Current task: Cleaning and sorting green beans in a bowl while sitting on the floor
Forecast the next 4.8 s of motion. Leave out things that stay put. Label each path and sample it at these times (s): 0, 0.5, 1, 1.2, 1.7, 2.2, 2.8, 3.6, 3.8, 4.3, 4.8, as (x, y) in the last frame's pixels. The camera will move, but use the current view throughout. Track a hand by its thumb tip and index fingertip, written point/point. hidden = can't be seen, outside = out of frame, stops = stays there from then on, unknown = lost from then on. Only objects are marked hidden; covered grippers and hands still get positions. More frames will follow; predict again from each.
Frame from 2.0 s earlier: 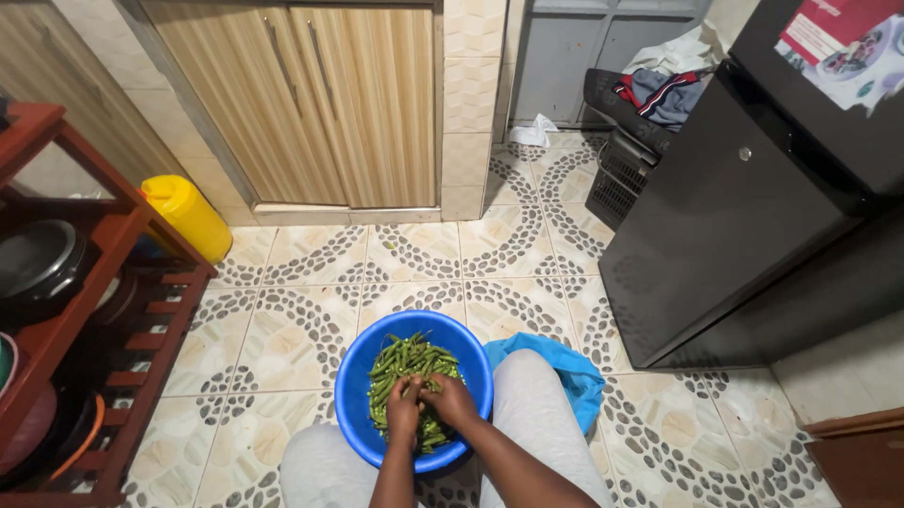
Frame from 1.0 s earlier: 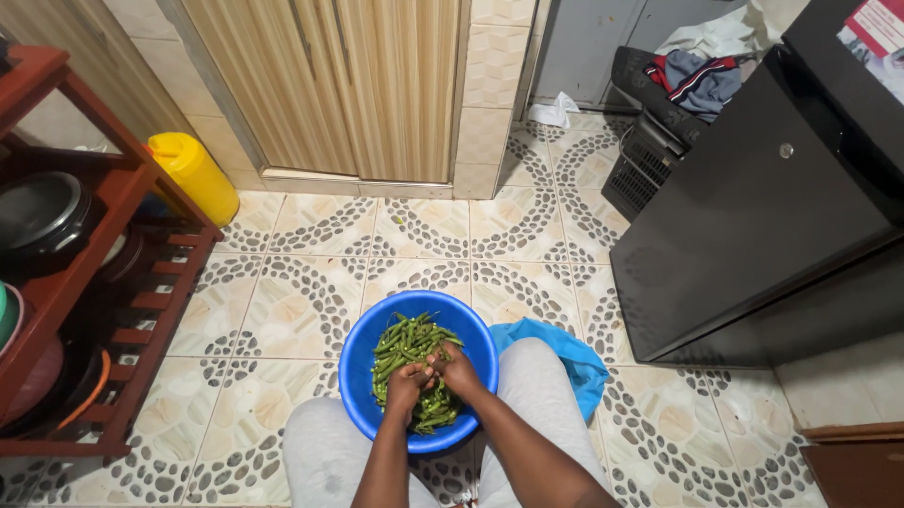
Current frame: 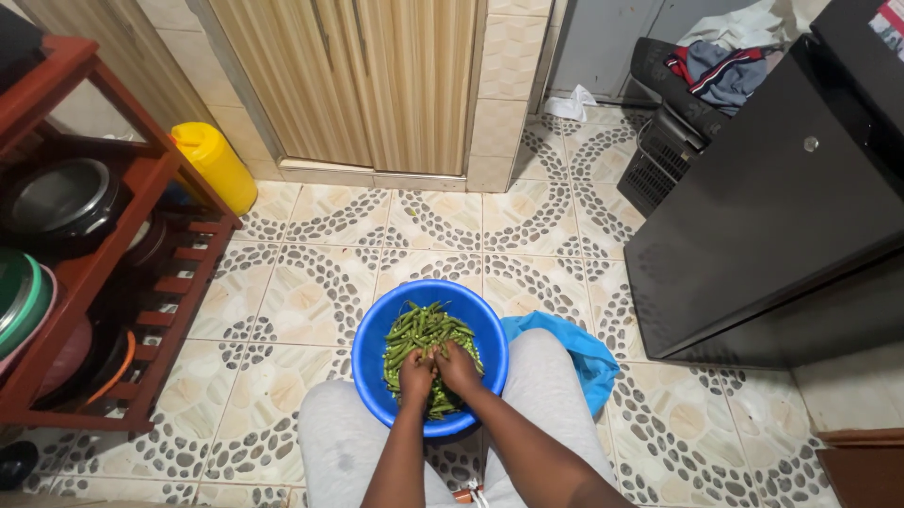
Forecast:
handful of green bean pods: (439, 351) (446, 346) (468, 336) (454, 342) (439, 355) (437, 362) (438, 359) (443, 353) (444, 349) (473, 331) (449, 345)
left hand: (432, 350)/(432, 350) (434, 346)/(435, 347) (436, 345)/(435, 345) (420, 349)/(426, 344) (424, 340)/(428, 338) (434, 348)/(428, 346) (435, 350)/(432, 347) (429, 352)/(429, 352) (428, 351)/(433, 350) (433, 375)/(423, 359) (436, 351)/(433, 351)
right hand: (433, 345)/(440, 351) (434, 343)/(443, 346) (455, 332)/(460, 330) (439, 344)/(443, 337) (425, 359)/(434, 359) (424, 368)/(436, 368) (426, 365)/(433, 369) (432, 355)/(438, 343) (431, 351)/(435, 344) (458, 334)/(460, 327) (438, 346)/(441, 342)

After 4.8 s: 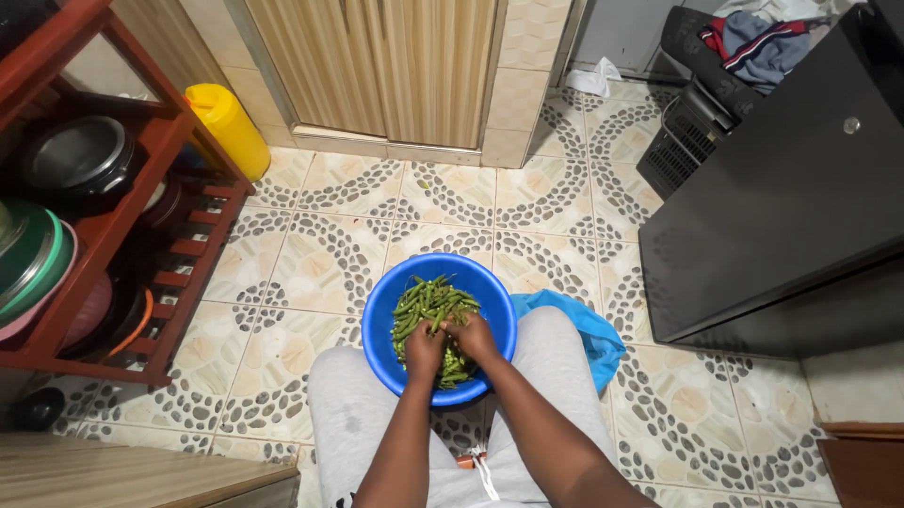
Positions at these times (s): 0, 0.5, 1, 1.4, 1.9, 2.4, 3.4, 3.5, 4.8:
handful of green bean pods: (456, 320) (463, 319) (454, 327) (463, 316) (458, 320) (458, 320) (475, 316) (469, 321) (464, 329)
right hand: (446, 321)/(449, 317) (448, 322)/(450, 316) (449, 325)/(446, 323) (446, 317)/(449, 310) (443, 320)/(447, 318) (447, 326)/(449, 327) (463, 316)/(464, 311) (452, 329)/(454, 321) (454, 328)/(458, 338)

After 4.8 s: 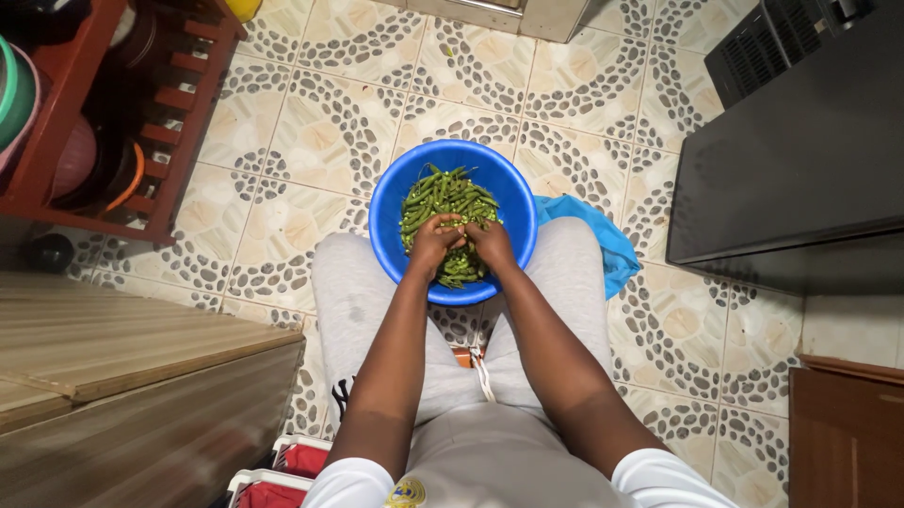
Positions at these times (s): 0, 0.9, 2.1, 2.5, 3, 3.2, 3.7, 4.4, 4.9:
handful of green bean pods: (476, 227) (489, 213) (471, 227) (476, 222) (496, 209) (511, 205) (482, 218) (479, 220) (473, 224)
left hand: (463, 227)/(457, 218) (455, 221)/(446, 215) (450, 229)/(452, 231) (452, 226)/(456, 230) (450, 236)/(455, 225) (454, 245)/(454, 241) (463, 229)/(458, 223) (464, 237)/(459, 230) (457, 217)/(461, 226)
right hand: (466, 225)/(469, 236) (471, 207)/(480, 216) (459, 227)/(472, 224) (454, 221)/(475, 212) (474, 204)/(488, 198) (494, 199)/(501, 198) (463, 219)/(472, 215) (470, 225)/(469, 218) (457, 227)/(472, 221)

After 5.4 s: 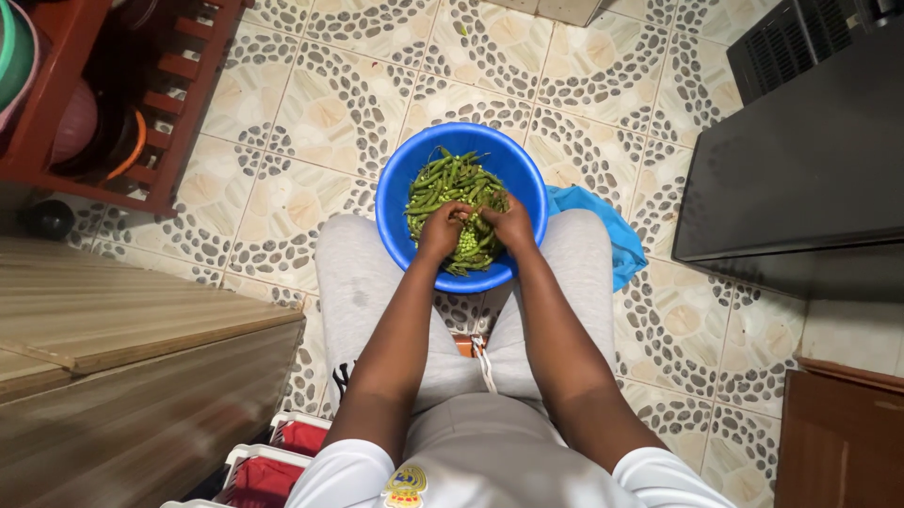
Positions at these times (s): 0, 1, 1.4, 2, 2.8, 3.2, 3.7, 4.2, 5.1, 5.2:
handful of green bean pods: (494, 205) (509, 215) (491, 206) (480, 210) (481, 210) (480, 208) (495, 204) stops
left hand: (462, 221)/(470, 208) (471, 238)/(466, 233) (477, 217)/(474, 218) (470, 218)/(472, 215) (464, 209)/(464, 208) (467, 211)/(471, 211) (459, 204)/(462, 202) (474, 221)/(472, 203) (459, 210)/(464, 203) (462, 210)/(469, 203)
right hand: (477, 208)/(489, 194) (504, 186)/(503, 186) (474, 205)/(478, 203) (476, 217)/(482, 200) (464, 218)/(477, 216) (470, 215)/(477, 216) (481, 207)/(478, 201) (478, 201)/(482, 202) (473, 205)/(476, 197) (469, 206)/(475, 198)

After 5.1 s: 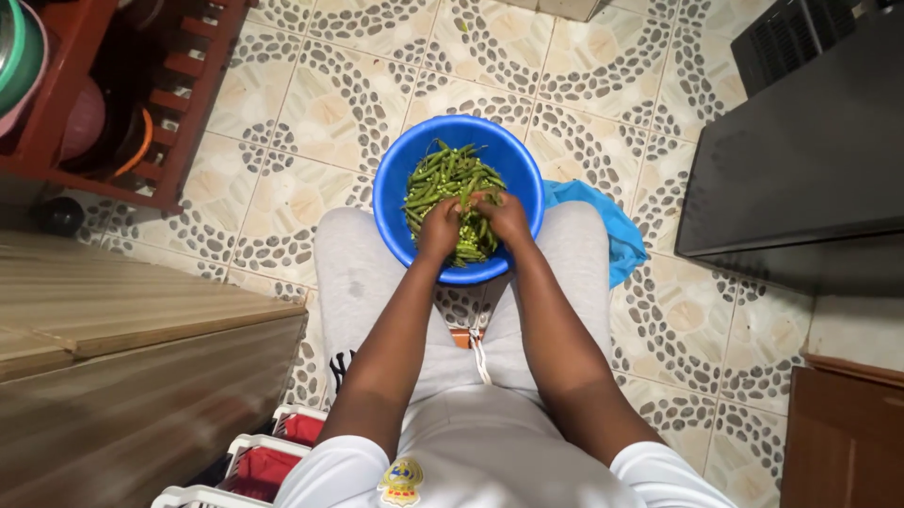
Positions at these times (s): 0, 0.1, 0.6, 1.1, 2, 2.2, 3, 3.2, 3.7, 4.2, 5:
handful of green bean pods: (487, 199) (486, 199) (486, 197) (487, 201) (484, 201) (483, 200) (493, 194) (492, 194) (503, 187) (516, 190) (479, 200)
left hand: (457, 204)/(462, 197) (459, 203)/(467, 197) (466, 205)/(472, 199) (463, 214)/(474, 208) (461, 201)/(468, 215) (462, 207)/(472, 214) (469, 202)/(473, 201) (466, 206)/(472, 202) (477, 206)/(473, 198) (476, 224)/(479, 215) (465, 205)/(460, 204)
right hand: (472, 200)/(475, 191) (468, 200)/(473, 192) (470, 199)/(475, 192) (475, 204)/(480, 195) (467, 199)/(470, 192) (464, 197)/(468, 195) (477, 184)/(483, 183) (481, 183)/(487, 183) (489, 176)/(495, 176) (512, 177)/(515, 179) (462, 199)/(470, 197)

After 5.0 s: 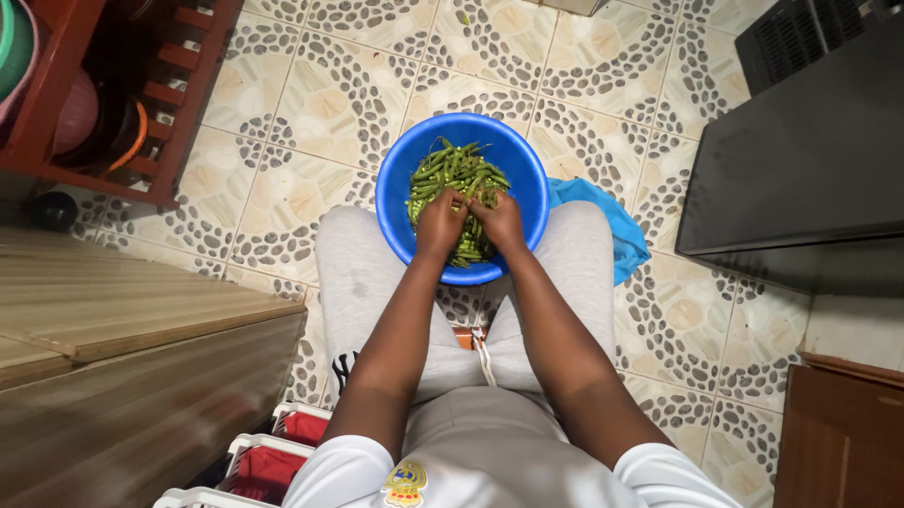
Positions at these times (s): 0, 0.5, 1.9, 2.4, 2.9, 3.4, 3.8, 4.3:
handful of green bean pods: (483, 199) (482, 203) (496, 197) (485, 206) (501, 193) (494, 195) (480, 205) (479, 208)
right hand: (466, 198)/(474, 195) (472, 205)/(482, 210) (474, 194)/(483, 191) (470, 204)/(476, 194) (484, 192)/(492, 188) (471, 196)/(486, 192) (464, 210)/(473, 198) (470, 209)/(480, 207)

